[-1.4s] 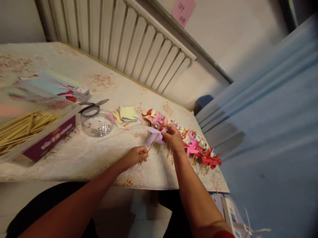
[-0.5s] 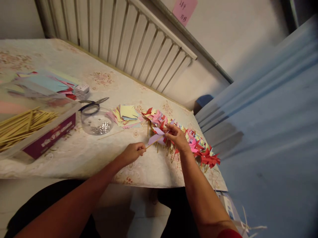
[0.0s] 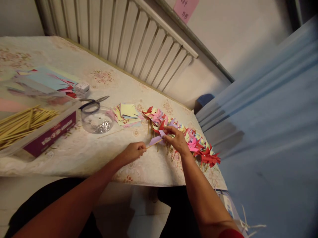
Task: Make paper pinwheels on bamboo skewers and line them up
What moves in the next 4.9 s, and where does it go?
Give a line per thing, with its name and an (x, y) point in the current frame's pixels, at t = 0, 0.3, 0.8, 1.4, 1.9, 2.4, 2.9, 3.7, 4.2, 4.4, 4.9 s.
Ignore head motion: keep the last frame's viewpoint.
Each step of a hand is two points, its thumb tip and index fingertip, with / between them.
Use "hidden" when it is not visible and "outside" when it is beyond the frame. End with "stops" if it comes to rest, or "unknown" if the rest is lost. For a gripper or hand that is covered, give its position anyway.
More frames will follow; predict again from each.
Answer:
lavender paper pinwheel on a skewer: (159, 138) (159, 138) (160, 139) (161, 140) (163, 138) (164, 138) (165, 139) (165, 140) stops
right hand: (163, 135)/(163, 129) (163, 138)/(161, 128) (163, 136)/(160, 135) (164, 136)/(164, 135) (168, 133)/(165, 129) (169, 135)/(168, 135) (168, 140)/(168, 136) (168, 140)/(169, 139) (169, 139)/(169, 139) stops

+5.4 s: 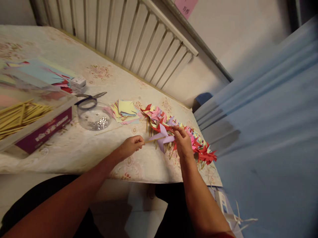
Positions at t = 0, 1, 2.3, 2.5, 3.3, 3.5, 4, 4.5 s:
lavender paper pinwheel on a skewer: (163, 138) (161, 138) (159, 137) (154, 138) (148, 136) (148, 137) (149, 137) (156, 135)
left hand: (145, 144)/(142, 146) (143, 144)/(142, 146) (141, 138)/(140, 139) (145, 141)/(146, 143) (148, 140)/(148, 144) (148, 140)/(148, 144) (148, 140)/(147, 143) (137, 143)/(141, 139)
right hand: (173, 131)/(172, 128) (167, 135)/(167, 138) (166, 137)/(165, 139) (160, 139)/(159, 142) (153, 139)/(152, 144) (153, 139)/(152, 143) (154, 139)/(153, 144) (162, 136)/(161, 140)

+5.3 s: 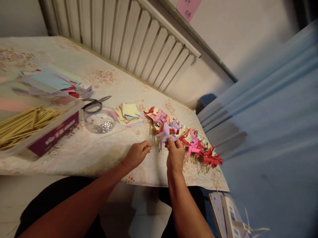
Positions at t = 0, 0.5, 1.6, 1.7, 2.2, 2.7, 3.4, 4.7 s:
lavender paper pinwheel on a skewer: (166, 135) (153, 130) (145, 136) stops
left hand: (150, 148)/(150, 151) (151, 146)/(150, 150) (149, 154)/(146, 155) (148, 154)/(145, 155) (149, 155)/(144, 155) stops
right hand: (170, 138)/(168, 140) (164, 152)/(163, 151) (157, 160)/(152, 159) (158, 163)/(153, 162) (165, 174)/(160, 173) (175, 178)/(170, 177) (174, 177)/(169, 176) (173, 176)/(168, 175)

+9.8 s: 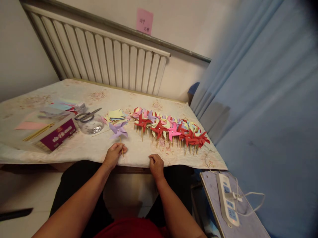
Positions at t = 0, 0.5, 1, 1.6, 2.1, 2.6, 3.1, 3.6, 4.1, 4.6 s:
lavender paper pinwheel on a skewer: (119, 130) (119, 130) (118, 130) (118, 130) (118, 130) (121, 129) (122, 126) (127, 124) (126, 124) (123, 124)
left hand: (124, 144)/(124, 146) (124, 144)/(124, 146) (124, 144)/(124, 146) (124, 144)/(124, 146) (124, 144)/(124, 146) (127, 142)/(126, 144) (127, 138)/(127, 140) (129, 135)/(130, 137) (118, 128)/(119, 128) (118, 126)/(117, 131)
right hand: (153, 158)/(149, 158) (152, 158)/(148, 158) (152, 158)/(148, 158) (152, 158)/(148, 158) (153, 158)/(149, 158) (147, 156)/(144, 157) (130, 147)/(129, 147) (129, 143)/(128, 143) stops

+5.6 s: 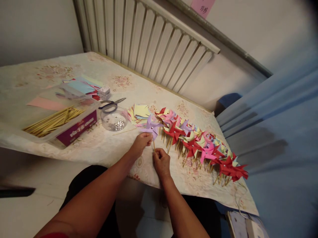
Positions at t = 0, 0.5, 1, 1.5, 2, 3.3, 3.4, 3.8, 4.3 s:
left hand: (154, 136)/(151, 138) (144, 132)/(141, 126) (143, 133)/(145, 131) (148, 137)/(150, 136) (150, 137)/(152, 137) (151, 139)/(153, 139) (151, 139)/(154, 140) (138, 134)/(142, 124) (142, 138)/(146, 134)

